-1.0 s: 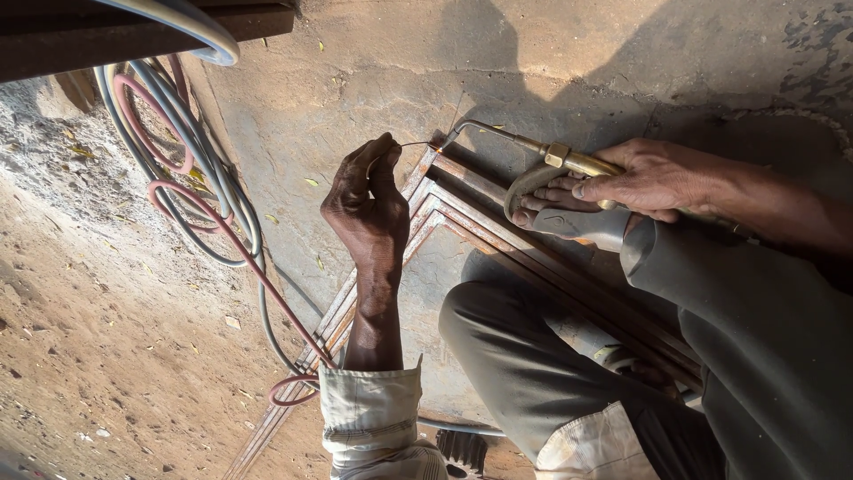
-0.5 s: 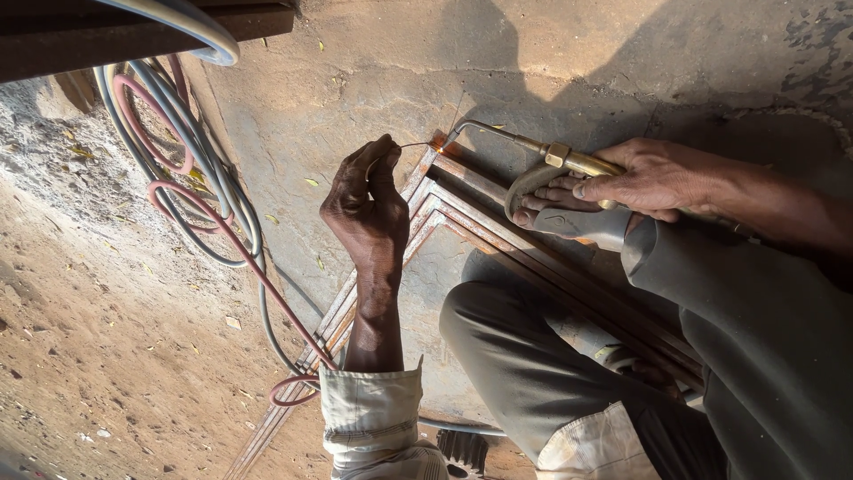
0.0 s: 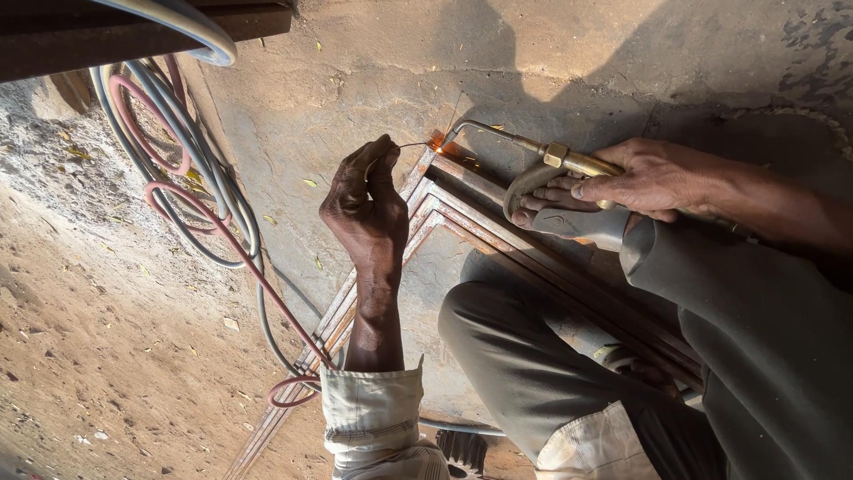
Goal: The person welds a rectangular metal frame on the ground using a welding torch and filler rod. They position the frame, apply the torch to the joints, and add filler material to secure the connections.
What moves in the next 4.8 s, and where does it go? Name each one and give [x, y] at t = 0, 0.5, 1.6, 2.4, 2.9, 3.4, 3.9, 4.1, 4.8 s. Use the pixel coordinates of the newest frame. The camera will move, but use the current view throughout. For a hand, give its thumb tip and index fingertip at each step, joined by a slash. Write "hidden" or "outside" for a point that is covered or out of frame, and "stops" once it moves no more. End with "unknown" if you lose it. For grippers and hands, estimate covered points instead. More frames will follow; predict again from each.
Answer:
brass welding torch: [553, 156] [552, 155] [552, 155] [656, 113] [614, 122] [609, 124] [604, 129] stops
thin filler rod: [412, 144] [411, 143] [410, 145] [418, 223] [412, 195] [418, 187] stops
left hand: [386, 153]/[388, 140] [386, 154]/[389, 139] [387, 157]/[388, 142] [400, 260]/[401, 251] [403, 238]/[400, 230] [410, 229]/[406, 221] stops
right hand: [573, 195]/[595, 201] [574, 195]/[598, 200] [570, 196]/[585, 192] [668, 173]/[667, 163] [627, 175]/[643, 159] [622, 176]/[638, 162] [616, 179]/[636, 168] stops

